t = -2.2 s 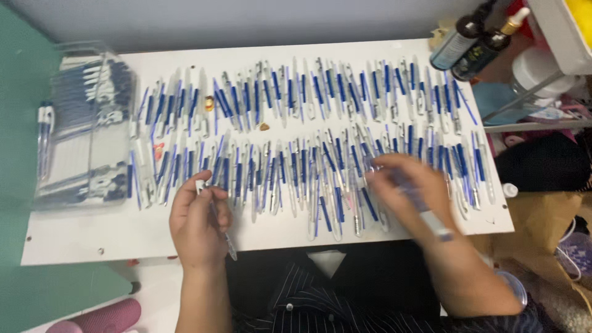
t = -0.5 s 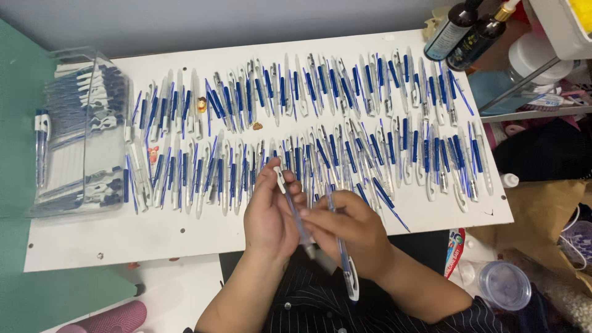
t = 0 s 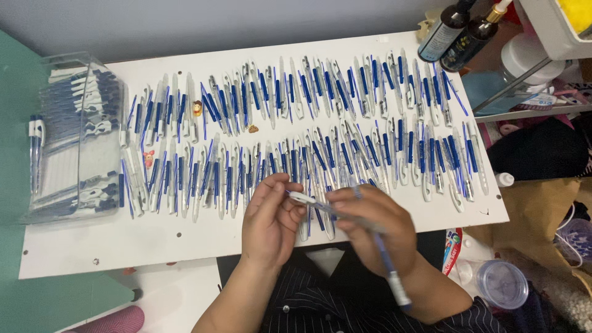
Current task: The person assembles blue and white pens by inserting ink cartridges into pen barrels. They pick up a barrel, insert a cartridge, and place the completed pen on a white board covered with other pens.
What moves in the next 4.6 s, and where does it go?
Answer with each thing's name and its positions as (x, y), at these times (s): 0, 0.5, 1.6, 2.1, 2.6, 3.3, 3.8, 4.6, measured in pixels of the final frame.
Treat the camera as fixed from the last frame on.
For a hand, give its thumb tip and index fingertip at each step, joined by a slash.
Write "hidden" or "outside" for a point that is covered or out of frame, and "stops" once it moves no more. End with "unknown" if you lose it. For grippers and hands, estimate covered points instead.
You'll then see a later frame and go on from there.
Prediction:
blue and white click pen: (381, 250) (428, 219) (464, 229) (368, 225) (338, 219) (331, 217) (324, 223) (323, 220)
clear pen barrel with white clip: (338, 212) (387, 185) (440, 183) (332, 190) (302, 190) (304, 188) (293, 197) (291, 193)
thin blue ink cartridge: hidden (324, 212) (318, 198) (305, 197) (276, 199) (293, 215) (289, 219) (284, 226)
left hand: (281, 187)/(286, 179) (317, 216)/(324, 209) (303, 212)/(315, 199) (296, 203)/(310, 193) (264, 215)/(266, 214) (289, 234)/(274, 227) (275, 222)/(273, 228) (276, 218)/(277, 218)
right hand: (337, 219)/(335, 206) (397, 185)/(381, 177) (437, 199)/(436, 169) (311, 194)/(308, 184) (301, 201)/(294, 196) (301, 197)/(310, 210) (298, 211)/(293, 207) (294, 202)/(290, 203)

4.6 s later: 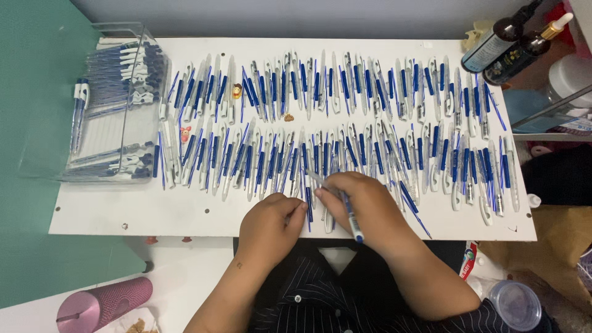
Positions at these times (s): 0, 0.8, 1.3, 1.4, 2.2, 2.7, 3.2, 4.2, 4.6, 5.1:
blue and white click pen: (351, 213) (390, 209) (391, 209) (391, 209) (508, 184) (498, 194) (516, 199) (414, 161) (406, 156) (411, 155)
clear pen barrel with white clip: (321, 182) (295, 183) (302, 187) (302, 187) (301, 201) stops
clear pen with white clip: hidden hidden hidden hidden hidden hidden (120, 128) (346, 116) (345, 119) (349, 120)
left hand: (302, 206)/(301, 206) (298, 219)/(292, 203) (306, 214)/(297, 193) (307, 214)/(301, 193) (106, 134)/(106, 117) (108, 177)/(134, 161) (102, 137)/(117, 116) (341, 130)/(349, 106) (343, 132)/(349, 113) (344, 135)/(347, 116)
right hand: (324, 192)/(319, 192) (350, 179)/(351, 158) (356, 181)/(356, 163) (357, 181)/(357, 163) (475, 146)/(478, 135) (462, 165)/(463, 156) (486, 159)/(487, 149) (368, 141)/(366, 124) (362, 135)/(357, 119) (365, 127)/(360, 119)

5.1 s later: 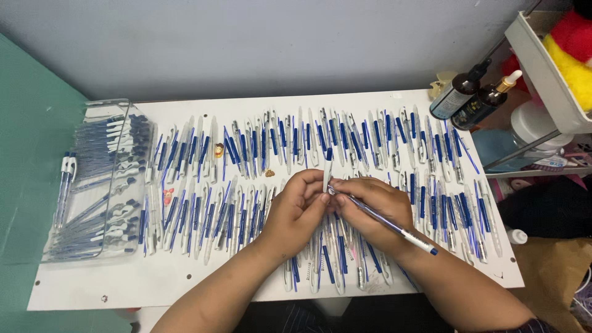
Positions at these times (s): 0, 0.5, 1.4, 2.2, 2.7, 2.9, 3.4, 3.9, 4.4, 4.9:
blue and white click pen: (385, 222) (405, 195) (396, 203) (370, 235) (373, 228) (398, 217) (386, 200) (407, 249) (425, 303) (358, 308)
clear pen with white clip: (327, 181) (337, 207) (311, 248) (305, 232) (309, 227) (308, 226) (310, 244) (298, 249) (286, 254) (273, 260)
blue pen plunger: (329, 154) (352, 182) (339, 196) (314, 173) (313, 174) (318, 175) (339, 194) (266, 244) (276, 259) hidden
left hand: (322, 197)/(324, 177) (327, 227)/(345, 200) (335, 202)/(344, 207) (309, 180)/(317, 186) (304, 182)/(315, 185) (311, 183)/(325, 188) (335, 195)/(346, 201) (266, 258)/(260, 273) (282, 270)/(266, 281) (262, 193)/(277, 204)
right hand: (339, 194)/(333, 186) (355, 173)/(345, 172) (343, 182)/(338, 189) (324, 221)/(315, 206) (338, 208)/(322, 203) (362, 185)/(337, 183) (346, 176)/(337, 183) (345, 220)/(339, 210) (366, 253)/(362, 241) (308, 288)/(312, 258)

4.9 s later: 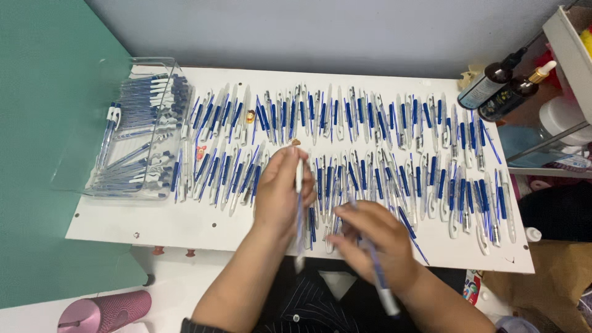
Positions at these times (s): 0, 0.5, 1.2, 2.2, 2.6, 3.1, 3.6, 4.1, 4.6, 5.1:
blue and white click pen: (376, 261) (432, 228) (538, 239) (414, 259) (447, 249) (380, 268) (399, 255) (404, 259) stops
clear pen with white clip: (300, 211) (388, 181) (472, 212) (366, 206) (396, 219) (337, 218) (376, 199) (382, 202) stops
thin blue ink cartridge: hidden hidden (366, 198) (348, 230) (329, 214) (331, 217) (291, 222) (292, 222) (284, 220) (288, 213)
left hand: (295, 148)/(308, 161) (325, 181)/(336, 180) (339, 215)/(346, 217) (339, 244)/(344, 247) (326, 237)/(333, 239) (328, 241)/(330, 240) (287, 235)/(286, 237) (290, 234)/(282, 240) (285, 234)/(281, 220) (291, 231)/(287, 218)
right hand: (328, 242)/(336, 211) (392, 182)/(387, 172) (494, 186)/(495, 176) (365, 224)/(361, 222) (395, 206)/(392, 212) (336, 235)/(332, 232) (371, 212)/(368, 208) (378, 215)/(378, 206) (376, 217)/(378, 209) (380, 216)/(383, 205)

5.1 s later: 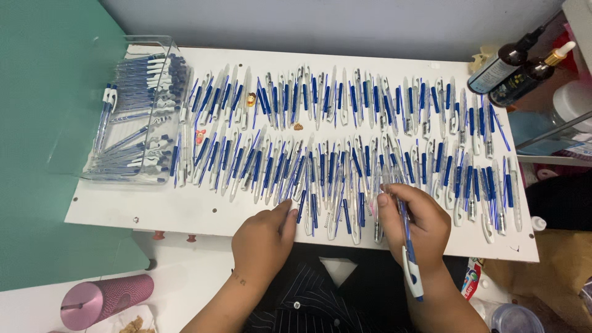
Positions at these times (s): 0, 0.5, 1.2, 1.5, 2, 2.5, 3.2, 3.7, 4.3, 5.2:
blue and white click pen: (408, 244) (405, 237) (366, 257) (400, 236) (407, 234) (426, 232) (514, 211) (553, 257) (433, 238) (413, 250)
clear pen with white clip: (387, 185) (360, 214) (335, 218) (279, 195) (284, 196) (279, 202) (284, 208) stops
thin blue ink cartridge: (291, 194) (287, 213) stops
blue and white click pen: hidden hidden hidden hidden hidden hidden hidden (143, 71) (348, 183) (343, 199)
left hand: (293, 214)/(289, 201) (350, 242)/(351, 211) (326, 239)/(327, 210) (270, 225)/(272, 212) (276, 224)/(274, 217) (274, 212)/(266, 204) (124, 126)/(144, 108) (133, 93)/(130, 100) (341, 185)/(351, 171) (339, 195)/(359, 181)
right hand: (384, 199)/(388, 188) (355, 206)/(355, 199) (322, 230)/(329, 220) (357, 198)/(359, 188) (371, 191)/(371, 187) (390, 187)/(393, 184) (492, 172)/(494, 166) (552, 182)/(533, 177) (388, 210)/(390, 183) (362, 222)/(361, 205)

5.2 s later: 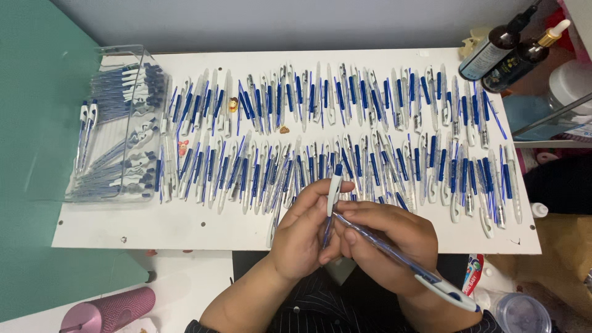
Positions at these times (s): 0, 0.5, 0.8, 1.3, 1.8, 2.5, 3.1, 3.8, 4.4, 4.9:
blue and white click pen: (403, 261) (406, 269) (402, 269) (391, 276) (401, 269) (416, 245) (431, 224) (423, 260) (402, 261) (434, 247)
blue and white click pen: (330, 207) (330, 212) (331, 214) (334, 210) (332, 211) (346, 217) (345, 219) (323, 223) (329, 228) (351, 227)
left hand: (325, 203)/(345, 186) (326, 205)/(352, 199) (327, 210)/(348, 198) (325, 215)/(345, 190) (320, 209)/(355, 196) (336, 218)/(361, 198) (341, 191)/(370, 203) (329, 182)/(338, 189) (333, 197)/(338, 200) (355, 219)/(361, 222)
right hand: (349, 233)/(347, 214) (350, 239)/(348, 224) (347, 238)/(347, 219) (342, 233)/(345, 217) (347, 234)/(347, 217) (362, 196)/(350, 180) (367, 180)/(351, 187) (378, 233)/(352, 210) (349, 230)/(343, 219) (393, 217)/(372, 198)

